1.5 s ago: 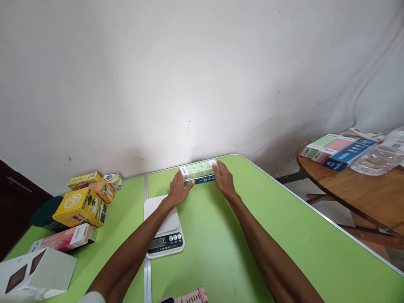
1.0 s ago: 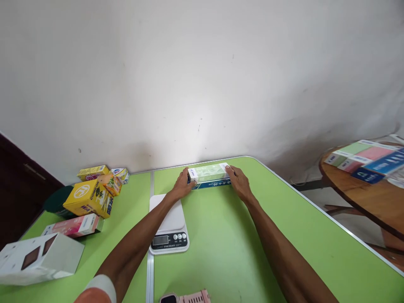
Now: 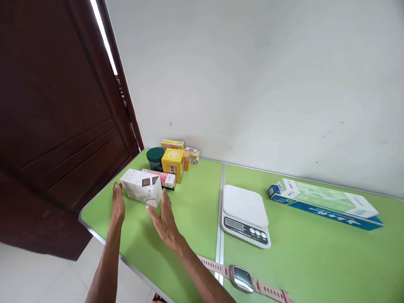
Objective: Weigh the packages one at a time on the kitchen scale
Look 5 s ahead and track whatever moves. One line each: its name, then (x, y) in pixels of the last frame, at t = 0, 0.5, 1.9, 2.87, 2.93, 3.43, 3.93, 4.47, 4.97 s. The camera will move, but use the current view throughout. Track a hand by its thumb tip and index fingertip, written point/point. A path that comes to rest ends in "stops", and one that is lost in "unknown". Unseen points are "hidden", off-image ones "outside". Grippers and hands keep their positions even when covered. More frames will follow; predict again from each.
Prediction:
white carton with brown pictures: (141, 187) (148, 202) (252, 190) (252, 190) (255, 189) (315, 153) (328, 165) (325, 168) (325, 168)
left hand: (116, 185)/(118, 178) (131, 221)/(130, 208) (204, 187)/(204, 183) (222, 192)/(214, 180) (231, 193)/(221, 179) (314, 169)/(281, 145) unknown
right hand: (146, 206)/(163, 189) (157, 229)/(175, 203) (306, 217)/(289, 211) (311, 218)/(301, 204) (307, 214)/(298, 199) (362, 164)/(352, 163) (366, 163)/(370, 173) (371, 177)/(382, 177) (196, 196)/(196, 186)

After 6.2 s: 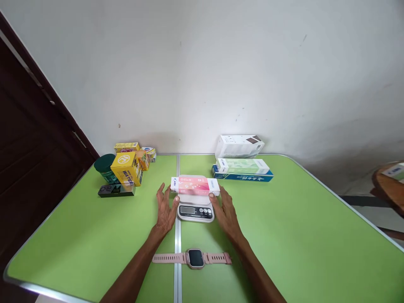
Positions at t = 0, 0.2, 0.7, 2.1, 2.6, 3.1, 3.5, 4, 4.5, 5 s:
pink toothpaste box: (195, 186) (195, 186) (195, 186) (245, 158) stops
black and silver R&O box: (117, 191) (117, 191) (117, 191) (117, 191) (117, 191) (117, 191) (117, 191) (119, 195) (169, 180) (192, 183)
left hand: (176, 197)/(172, 186) (174, 196)/(171, 187) (170, 194)/(166, 183) (232, 166)/(220, 155) unknown
right hand: (211, 194)/(213, 183) (216, 195)/(213, 184) (225, 192)/(219, 188) (274, 160)/(266, 158) unknown

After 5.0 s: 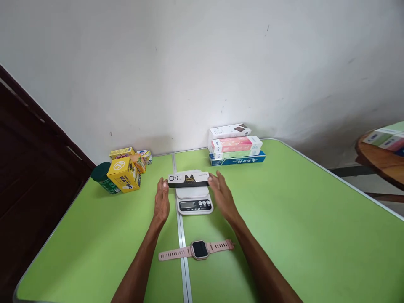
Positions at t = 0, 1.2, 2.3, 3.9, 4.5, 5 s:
black and silver R&O box: (188, 179) (191, 178) (235, 134) stops
large yellow WATER box: (124, 174) (124, 174) (124, 174) (130, 185) (180, 165) (189, 167)
left hand: (163, 184)/(162, 177) (180, 189)/(173, 178) (220, 151)/(206, 143) (128, 193)/(129, 191) (182, 181)/(177, 176) (177, 182)/(172, 174)
right hand: (211, 177)/(216, 169) (210, 183)/(210, 172) (257, 136)/(267, 132) (135, 204)/(142, 184) (187, 182)/(191, 167) (200, 180)/(203, 168)

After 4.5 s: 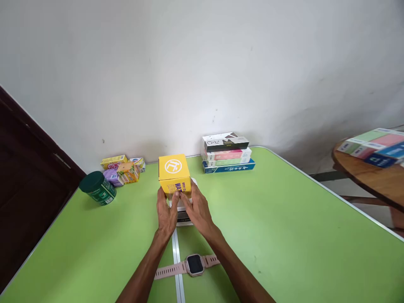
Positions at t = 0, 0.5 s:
large yellow WATER box: (174, 174) (183, 176)
right hand: (182, 192)/(185, 176) (194, 189)/(197, 177)

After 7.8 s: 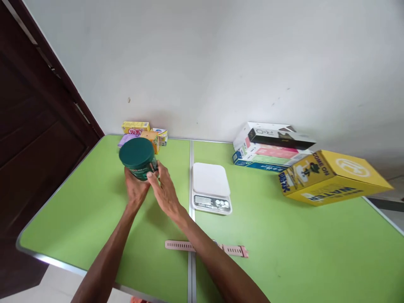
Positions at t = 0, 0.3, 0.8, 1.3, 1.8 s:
dark green tub: (139, 158) (197, 161) (210, 162) stops
left hand: (157, 173)/(138, 162) (211, 180)/(189, 165) (219, 182)/(199, 165) (194, 180)/(176, 164) (180, 174)/(171, 167)

